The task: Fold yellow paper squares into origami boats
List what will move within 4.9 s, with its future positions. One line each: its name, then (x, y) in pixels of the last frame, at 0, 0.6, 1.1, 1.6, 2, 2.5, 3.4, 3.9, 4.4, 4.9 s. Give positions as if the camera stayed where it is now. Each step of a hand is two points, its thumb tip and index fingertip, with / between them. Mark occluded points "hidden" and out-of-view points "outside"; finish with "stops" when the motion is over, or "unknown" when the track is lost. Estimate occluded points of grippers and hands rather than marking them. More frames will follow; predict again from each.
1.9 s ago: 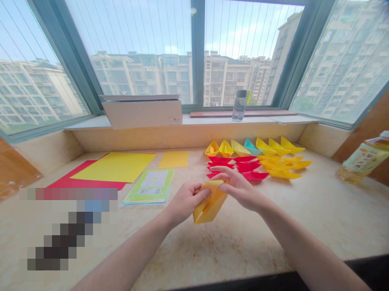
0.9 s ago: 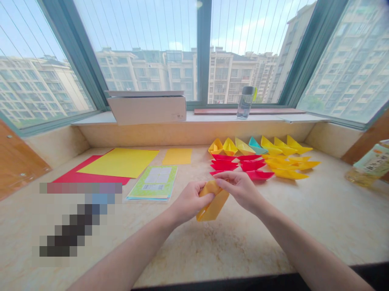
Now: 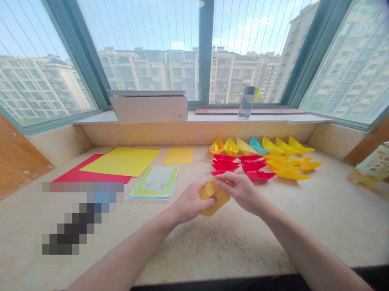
partly folded yellow origami paper: (214, 196) (215, 199) (215, 190) (211, 186) (203, 186) (204, 180) (211, 182) (208, 193) (212, 191) (215, 181)
left hand: (217, 200)/(218, 193) (219, 195)/(218, 203) (216, 185)/(220, 191) (210, 181)/(215, 196) (202, 176)/(217, 186) (208, 177)/(215, 172) (195, 168)/(206, 172) (212, 190)/(215, 187) (216, 189)/(221, 185) (216, 189)/(217, 184)
right hand: (217, 184)/(212, 179) (216, 184)/(211, 177) (216, 180)/(217, 164) (214, 182)/(212, 182) (210, 192)/(201, 179) (214, 186)/(205, 180) (226, 183)/(216, 182) (218, 197)/(211, 196) (218, 186)/(217, 187) (220, 181)/(220, 178)

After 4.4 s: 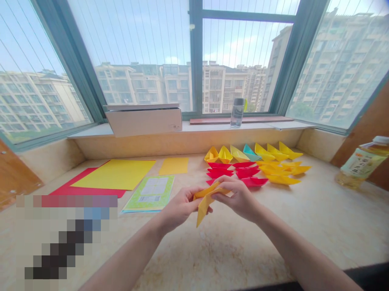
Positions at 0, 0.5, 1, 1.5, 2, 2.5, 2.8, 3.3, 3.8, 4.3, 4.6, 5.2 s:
partly folded yellow origami paper: (207, 200) (210, 190) (211, 192) (210, 195) (210, 195) (211, 194) (211, 194) (209, 190) (210, 186) (208, 186) (208, 189) (206, 197)
left hand: (210, 198)/(216, 195) (211, 198)/(212, 194) (212, 196)/(213, 198) (213, 202)/(214, 209) (212, 197)/(213, 210) (212, 196)/(210, 209) (209, 190)/(210, 204) (204, 186)/(206, 204) (204, 186)/(205, 202) (202, 185)/(204, 201) (205, 189)/(206, 203) (210, 194)/(211, 205)
right hand: (213, 196)/(212, 197) (214, 190)/(214, 188) (214, 191)/(215, 176) (214, 191)/(212, 182) (215, 190)/(213, 184) (216, 187)/(214, 185) (217, 183)/(214, 186) (217, 189)/(210, 181) (218, 185)/(212, 176) (221, 185)/(215, 177) (223, 183)/(218, 179) (216, 186)/(213, 183)

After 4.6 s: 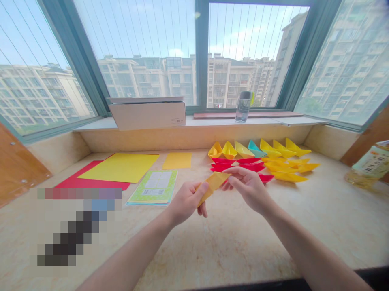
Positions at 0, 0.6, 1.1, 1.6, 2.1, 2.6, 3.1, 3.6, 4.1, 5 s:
partly folded yellow origami paper: (212, 184) (210, 192) (209, 186) (209, 191) (212, 193) (216, 184) (216, 179) (214, 178) (212, 188) (209, 183)
left hand: (209, 184)/(210, 197) (214, 189)/(215, 200) (212, 186)/(213, 198) (219, 196)/(217, 202) (220, 197)/(215, 208) (212, 186)/(207, 204) (209, 184)/(204, 199) (206, 182)/(204, 195) (211, 191)/(210, 200) (203, 178)/(208, 175)
right hand: (227, 178)/(222, 174) (221, 181)/(217, 179) (219, 183)/(214, 184) (218, 184)/(216, 187) (216, 186)/(216, 192) (225, 173)/(220, 181) (228, 169)/(226, 181) (228, 171)/(230, 185) (223, 182)/(225, 190) (221, 185)/(216, 179)

